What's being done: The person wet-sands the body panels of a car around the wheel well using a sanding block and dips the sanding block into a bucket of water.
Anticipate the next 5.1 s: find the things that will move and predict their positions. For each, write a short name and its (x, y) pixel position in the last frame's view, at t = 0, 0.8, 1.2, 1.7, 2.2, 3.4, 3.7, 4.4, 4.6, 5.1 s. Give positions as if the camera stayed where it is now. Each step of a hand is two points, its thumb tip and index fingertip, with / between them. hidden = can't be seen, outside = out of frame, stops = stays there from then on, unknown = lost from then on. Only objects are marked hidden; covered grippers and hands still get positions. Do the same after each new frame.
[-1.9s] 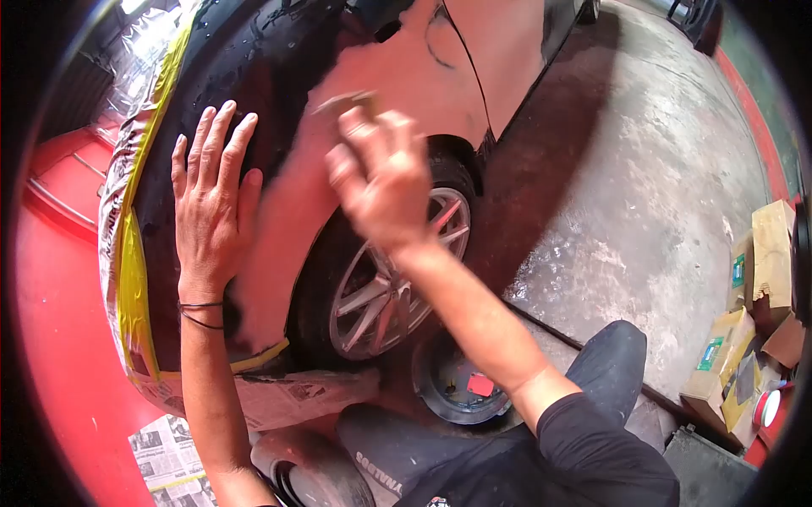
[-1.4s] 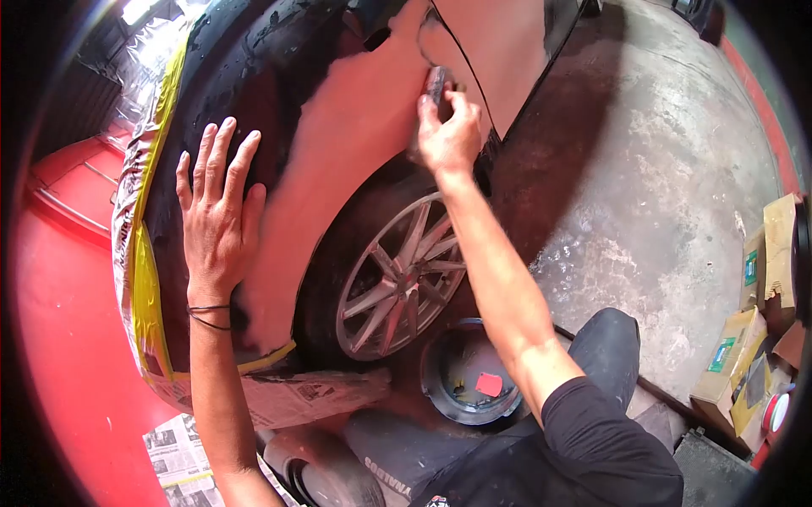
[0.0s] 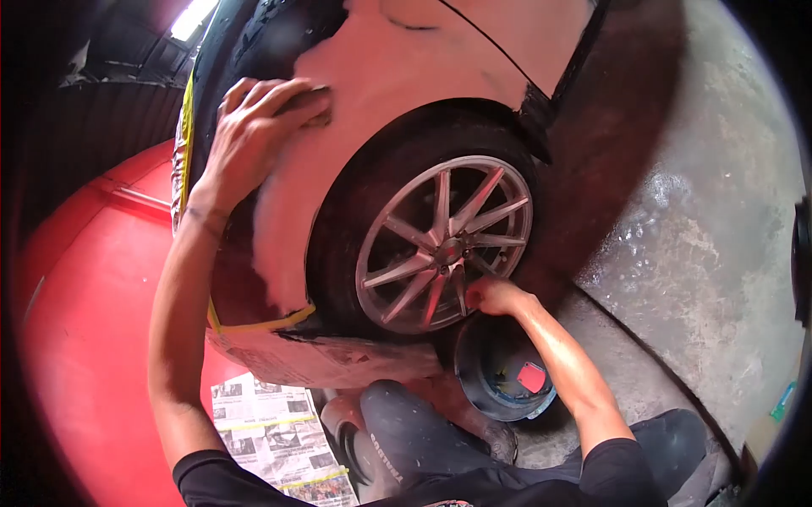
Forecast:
sanding block wrapped in sandpaper: (289, 106) (316, 97) (327, 96) (319, 94) (333, 78) (458, 40) (370, 52) (342, 27) (328, 67) (307, 77)
left hand: (296, 123)/(320, 101) (316, 118)/(347, 103) (327, 114)/(358, 93) (316, 106)/(346, 88) (329, 90)/(363, 75) (474, 64)/(489, 63) (366, 62)/(405, 56) (345, 38)/(379, 20) (335, 75)/(369, 50) (323, 83)/(348, 56)
right hand: (470, 304)/(466, 301) (470, 315)/(479, 307) (467, 310)/(477, 304) (470, 305)/(480, 302) (472, 309)/(477, 303) (473, 300)/(479, 295) (473, 301)/(477, 295) (475, 304)/(480, 301) stops

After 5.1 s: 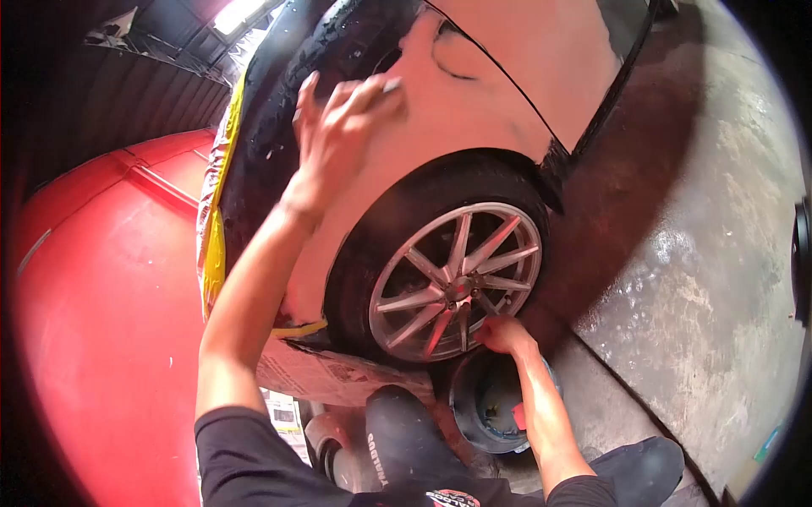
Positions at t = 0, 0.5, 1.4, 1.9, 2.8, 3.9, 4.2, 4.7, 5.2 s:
sanding block wrapped in sandpaper: (362, 109) (325, 159) (331, 159) (357, 146) (364, 112) (328, 120) (377, 86) (409, 90) (288, 203)
left hand: (375, 118)/(401, 96) (345, 169)/(354, 148) (337, 173)/(360, 158) (363, 162)/(388, 152) (363, 133)/(387, 118) (341, 135)/(360, 119) (382, 99)/(411, 88) (421, 99)/(454, 98) (295, 217)/(311, 198)

